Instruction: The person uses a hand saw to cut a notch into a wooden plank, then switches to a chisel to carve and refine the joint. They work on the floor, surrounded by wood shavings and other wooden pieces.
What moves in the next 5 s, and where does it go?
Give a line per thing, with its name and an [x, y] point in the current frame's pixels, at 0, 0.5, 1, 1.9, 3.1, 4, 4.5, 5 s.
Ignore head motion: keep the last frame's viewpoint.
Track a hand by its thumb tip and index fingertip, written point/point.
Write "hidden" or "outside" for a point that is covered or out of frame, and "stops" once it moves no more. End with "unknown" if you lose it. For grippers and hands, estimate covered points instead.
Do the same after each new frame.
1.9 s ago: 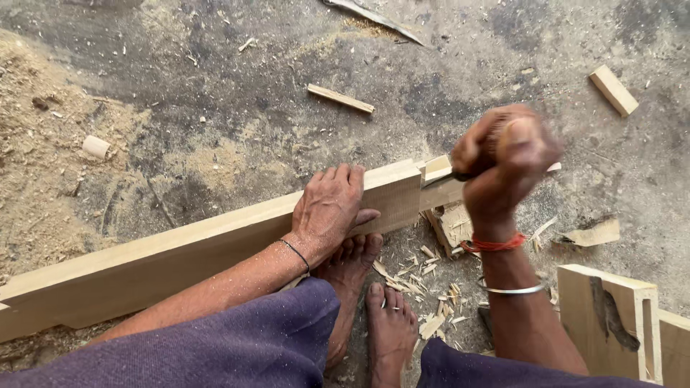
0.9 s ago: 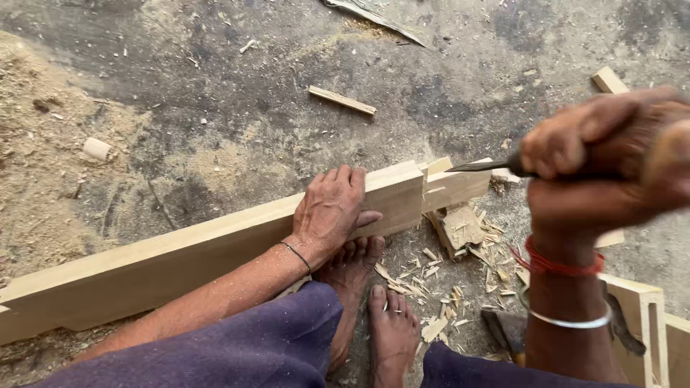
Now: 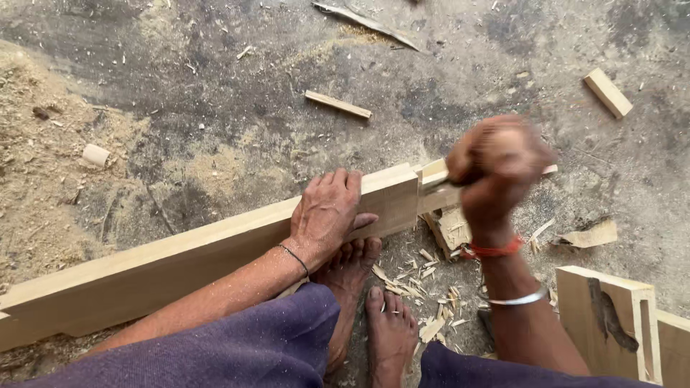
wooden-handled chisel: [469, 169] [485, 161] [569, 160] [489, 165] [467, 169] [509, 170] [547, 174] [467, 176]
right hand: [542, 149]/[501, 139] [561, 143]/[509, 138] [638, 154]/[555, 149] [588, 142]/[529, 142] [528, 137]/[483, 143] [560, 162]/[507, 156] [591, 173]/[534, 158] [521, 136]/[483, 150]

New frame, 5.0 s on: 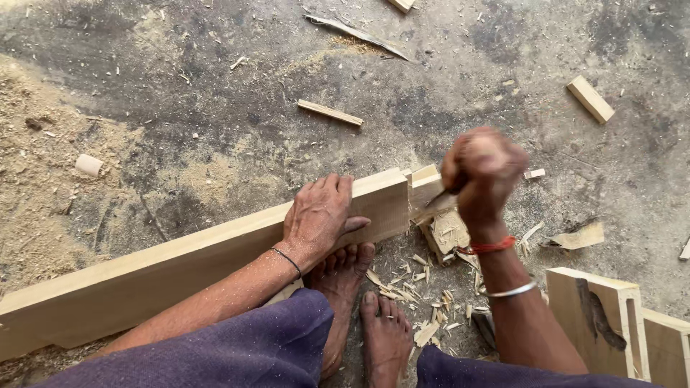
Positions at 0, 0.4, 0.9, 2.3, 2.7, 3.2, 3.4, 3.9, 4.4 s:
wooden-handled chisel: [455, 181] [454, 187] [465, 188] [509, 178] [503, 179] [468, 189] [527, 180] [493, 181] [471, 189]
right hand: [504, 142]/[470, 155] [518, 153]/[482, 158] [511, 155]/[482, 159] [563, 165]/[511, 164] [556, 162]/[508, 159] [528, 153]/[489, 152] [566, 173]/[517, 163] [548, 172]/[503, 160] [529, 160]/[490, 164]

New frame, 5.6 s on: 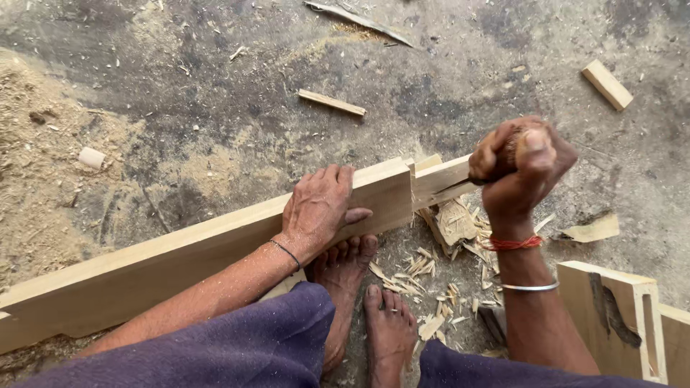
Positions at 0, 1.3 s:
wooden-handled chisel: [496, 164] [511, 172]
right hand: [559, 143]/[516, 143] [561, 165]/[513, 162]

